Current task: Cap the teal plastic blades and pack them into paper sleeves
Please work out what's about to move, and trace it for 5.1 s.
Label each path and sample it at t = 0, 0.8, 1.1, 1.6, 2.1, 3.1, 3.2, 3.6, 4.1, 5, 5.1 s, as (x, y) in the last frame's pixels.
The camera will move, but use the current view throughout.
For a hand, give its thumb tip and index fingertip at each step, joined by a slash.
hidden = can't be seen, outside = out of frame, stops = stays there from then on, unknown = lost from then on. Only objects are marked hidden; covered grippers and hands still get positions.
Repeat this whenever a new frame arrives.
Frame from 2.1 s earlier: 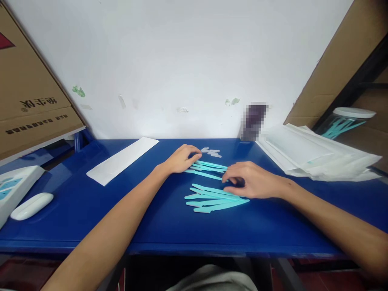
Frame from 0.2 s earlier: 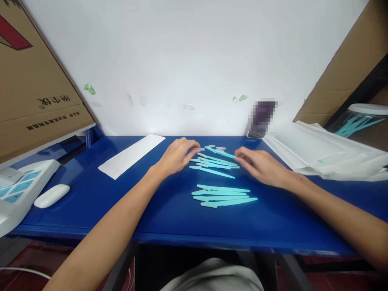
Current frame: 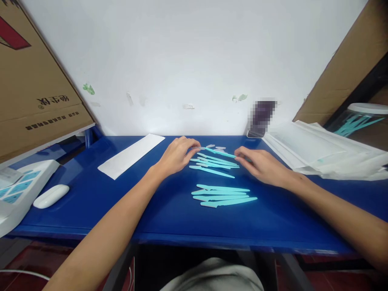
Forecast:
teal plastic blade: (219, 188) (219, 188) (221, 185) (238, 168) (225, 152) (229, 149) (229, 149) (229, 151) (216, 159) hidden hidden
teal plastic blade: hidden hidden hidden hidden (219, 193) (219, 193) (219, 193) (219, 193) (219, 193) (216, 187) (217, 186)
small clear blade cap: (211, 146) (211, 146) (211, 146) (193, 144) (204, 151) (204, 150) (204, 150) (206, 152) (199, 154) hidden hidden
left hand: (199, 149)/(199, 149) (199, 154)/(203, 153) (208, 146)/(208, 145) (190, 145)/(189, 148) (198, 154)/(199, 155) (200, 151)/(203, 150) (200, 150)/(203, 150) (202, 152)/(206, 153) (197, 151)/(201, 154) (219, 151)/(219, 153) (217, 151)/(216, 153)
right hand: (237, 159)/(236, 159) (231, 183)/(230, 181) (236, 188)/(235, 188) (238, 177)/(240, 179) (236, 158)/(236, 159) (238, 152)/(232, 150) (238, 152)/(233, 150) (238, 153)/(232, 151) (233, 162)/(226, 161) (230, 188)/(232, 189) (231, 188)/(235, 190)

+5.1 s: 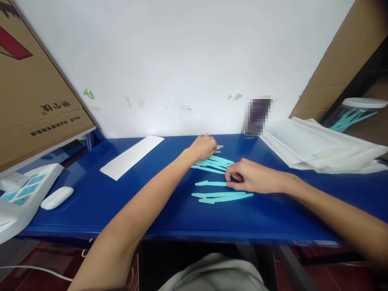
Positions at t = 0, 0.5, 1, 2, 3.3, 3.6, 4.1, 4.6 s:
teal plastic blade: (215, 184) (223, 161) (222, 153) (223, 154) hidden hidden hidden hidden
pair of teal plastic blades: hidden (223, 196) (223, 196) (223, 196) (219, 163) (223, 153) stops
small clear blade cap: (217, 150) (193, 147) (199, 153) (206, 156) hidden hidden hidden hidden
small clear blade cap: hidden (217, 147) (217, 147) (217, 147) (207, 144) (194, 144) (197, 146) (201, 149)
left hand: (215, 150)/(214, 152) (192, 148)/(192, 150) (196, 155)/(197, 157) (206, 157)/(206, 157) (206, 146)/(208, 144) (191, 144)/(192, 144) (196, 149)/(199, 145) (200, 153)/(202, 148)
right hand: (228, 185)/(232, 187) (228, 164)/(229, 166) (235, 154)/(235, 155) (235, 154)/(235, 155) (228, 176)/(231, 178) (232, 159)/(231, 160) (232, 156)/(227, 154) (231, 156)/(226, 155)

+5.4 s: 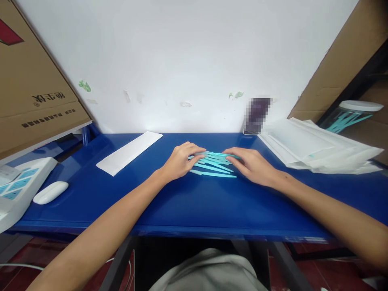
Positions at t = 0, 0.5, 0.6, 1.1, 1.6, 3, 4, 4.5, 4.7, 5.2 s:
white paper sleeve: (129, 152) (129, 152) (129, 152) (129, 152) (129, 152) (134, 153) (140, 135) (148, 136) (149, 136) (160, 141)
bunch of capped teal blades: (214, 163) (216, 165) (219, 165) (217, 165) (216, 165) (203, 161) (227, 135) (221, 144) (217, 147) (197, 157)
left hand: (204, 156)/(207, 152) (209, 161)/(212, 157) (212, 163)/(216, 159) (213, 160)/(209, 160) (214, 164)/(208, 164) (160, 145)/(147, 131) (112, 119)/(136, 119) (120, 125)/(141, 120) (121, 126)/(142, 120) (135, 126)/(157, 123)
right hand: (228, 158)/(222, 156) (226, 162)/(221, 160) (225, 163)/(221, 162) (224, 163)/(219, 161) (224, 164)/(219, 163) (218, 171)/(212, 161) (211, 146)/(222, 153) (208, 152)/(219, 161) (206, 155)/(219, 163) (209, 159)/(211, 163)

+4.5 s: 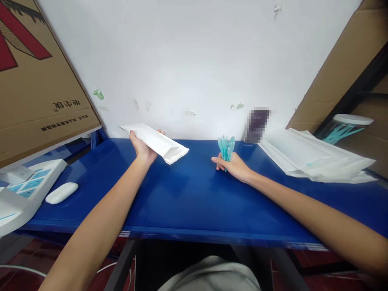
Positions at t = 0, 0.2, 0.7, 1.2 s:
white paper sleeve: (155, 141) (156, 141) (167, 146) (176, 143)
bunch of capped teal blades: (226, 151) (222, 154) (203, 162) (206, 148)
left hand: (131, 130)/(150, 127) (131, 131)/(150, 126) (145, 132)/(164, 130) (167, 134)/(171, 134)
right hand: (211, 158)/(222, 167) (210, 161)/(222, 169) (212, 165)/(214, 169) (207, 155)/(203, 148)

